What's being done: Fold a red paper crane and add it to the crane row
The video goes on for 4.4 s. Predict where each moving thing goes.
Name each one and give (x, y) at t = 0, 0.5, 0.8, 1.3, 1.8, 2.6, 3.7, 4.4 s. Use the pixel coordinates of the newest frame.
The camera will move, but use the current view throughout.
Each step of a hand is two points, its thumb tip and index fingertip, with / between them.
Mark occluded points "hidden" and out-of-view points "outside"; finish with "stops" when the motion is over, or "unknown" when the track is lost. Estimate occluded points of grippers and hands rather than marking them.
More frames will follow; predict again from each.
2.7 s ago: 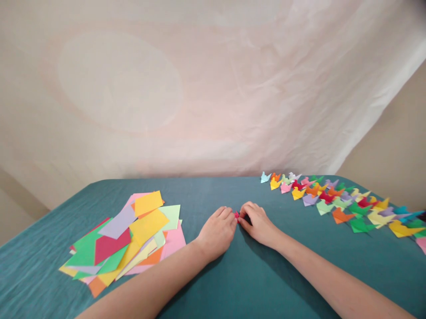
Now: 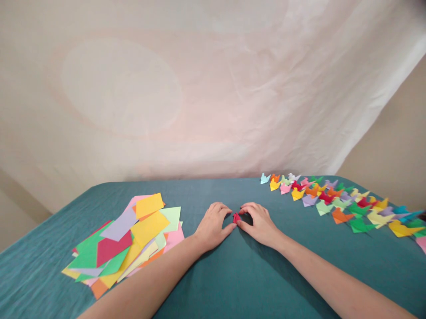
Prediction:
left hand: (235, 225)/(235, 215) (235, 226)/(236, 222) (233, 223)/(236, 222) (234, 224)/(237, 223) (233, 224)/(231, 226) (235, 219)/(235, 218) (236, 221)/(236, 224) (236, 220)/(237, 222)

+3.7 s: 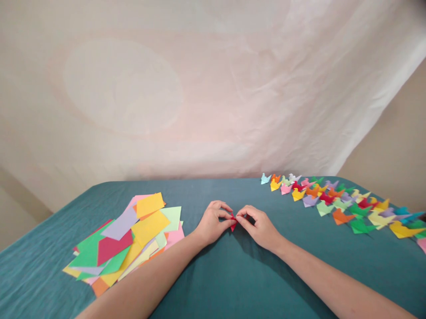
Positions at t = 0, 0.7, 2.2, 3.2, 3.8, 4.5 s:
left hand: (236, 221)/(236, 224) (236, 220)/(237, 222) (235, 217)/(235, 215) (234, 214)/(233, 216) (235, 216)/(235, 217) (236, 219)/(236, 219)

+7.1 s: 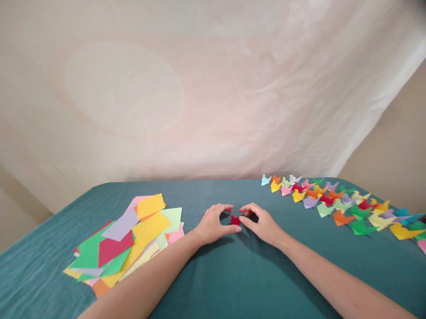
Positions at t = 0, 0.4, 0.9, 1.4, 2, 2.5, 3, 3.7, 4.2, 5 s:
red paper crane: (235, 221) (236, 222) (236, 223) (241, 230) (249, 246) (250, 248) (251, 245) (251, 248) stops
left hand: (240, 231)/(235, 209) (234, 225)/(235, 222) (235, 223)/(237, 224) (239, 231)/(240, 231) (244, 247)/(247, 247) (246, 254)/(248, 245) (249, 251)/(250, 245) (247, 260)/(248, 246) (242, 264)/(246, 250) (242, 264)/(246, 250)
right hand: (242, 218)/(240, 213) (240, 222)/(238, 223) (239, 224)/(238, 225) (244, 229)/(244, 231) (248, 252)/(244, 241) (249, 269)/(246, 237) (252, 246)/(251, 241) (256, 248)/(251, 245) (249, 257)/(245, 243) (255, 247)/(254, 248)

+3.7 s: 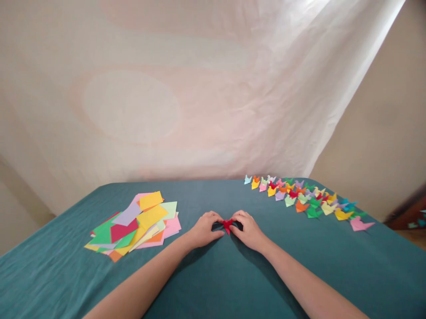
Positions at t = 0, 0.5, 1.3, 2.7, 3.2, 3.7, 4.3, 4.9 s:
red paper crane: (227, 225) (227, 226) (226, 225) (326, 217) stops
left hand: (224, 234)/(226, 225) (220, 235)/(224, 226) (220, 235)/(224, 227) (220, 230)/(224, 224) (220, 230)/(224, 223) (219, 231)/(224, 224) (220, 237)/(223, 227) (182, 235)/(184, 230)
right hand: (232, 226)/(229, 225) (226, 233)/(224, 223) (230, 225)/(230, 226) (331, 219)/(330, 221) (329, 219)/(329, 221) (333, 212)/(334, 207) (229, 229)/(224, 229) (228, 231)/(223, 232)

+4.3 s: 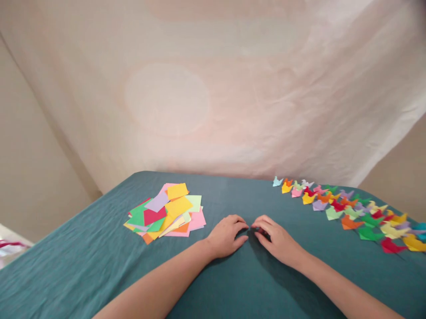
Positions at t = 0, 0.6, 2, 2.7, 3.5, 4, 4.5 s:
orange paper sheet: (182, 228) hidden (229, 222) (250, 232) (251, 237) (252, 236) (255, 235)
left hand: (248, 239)/(251, 229) (208, 229)/(210, 224) (230, 227)/(230, 229) (251, 244)/(253, 246) (247, 243)/(254, 235) (245, 237)/(253, 228) (253, 255)/(259, 237)
right hand: (258, 233)/(252, 232) (257, 235)/(251, 234) (261, 231)/(253, 228) (259, 244)/(253, 240) (260, 244)/(258, 249) (259, 236)/(262, 244) (259, 235)/(263, 243)

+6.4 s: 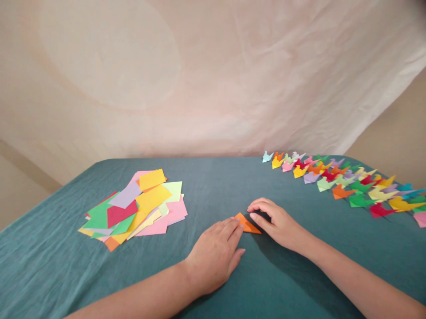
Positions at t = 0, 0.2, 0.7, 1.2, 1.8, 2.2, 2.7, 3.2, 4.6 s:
left hand: (245, 252)/(247, 228) (245, 253)/(246, 229) (245, 253)/(247, 229) (245, 251)/(246, 228) (246, 251)/(244, 228) (246, 251)/(244, 229) (247, 253)/(244, 230) (243, 249)/(242, 234) (241, 232)/(245, 218)
right hand: (254, 215)/(249, 214) (258, 221)/(248, 222) (252, 237)/(238, 228) (253, 239)/(241, 230) (254, 243)/(240, 231) (263, 240)/(246, 236) (279, 240)/(259, 241) (280, 241)/(258, 240) (263, 223)/(251, 217)

